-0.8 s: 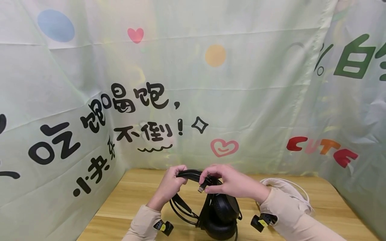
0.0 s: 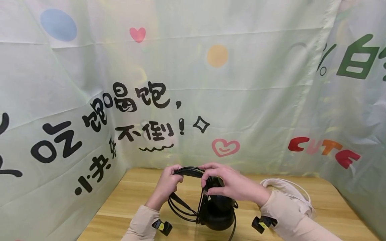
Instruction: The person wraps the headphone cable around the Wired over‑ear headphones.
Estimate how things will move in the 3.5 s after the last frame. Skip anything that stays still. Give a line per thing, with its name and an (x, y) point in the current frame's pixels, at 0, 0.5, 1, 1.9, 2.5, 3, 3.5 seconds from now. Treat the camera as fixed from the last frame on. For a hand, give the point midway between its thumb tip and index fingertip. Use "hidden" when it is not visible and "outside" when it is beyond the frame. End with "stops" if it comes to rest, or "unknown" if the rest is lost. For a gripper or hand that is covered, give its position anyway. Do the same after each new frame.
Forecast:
black wired over-ear headphones: (203, 199) (201, 196) (200, 195) (190, 194) (187, 197) stops
left hand: (184, 181) (181, 181) (178, 182) (166, 189) (164, 193) (167, 194) (166, 199)
right hand: (208, 191) (206, 189) (214, 187) (232, 186) (234, 189) (237, 192) (239, 194)

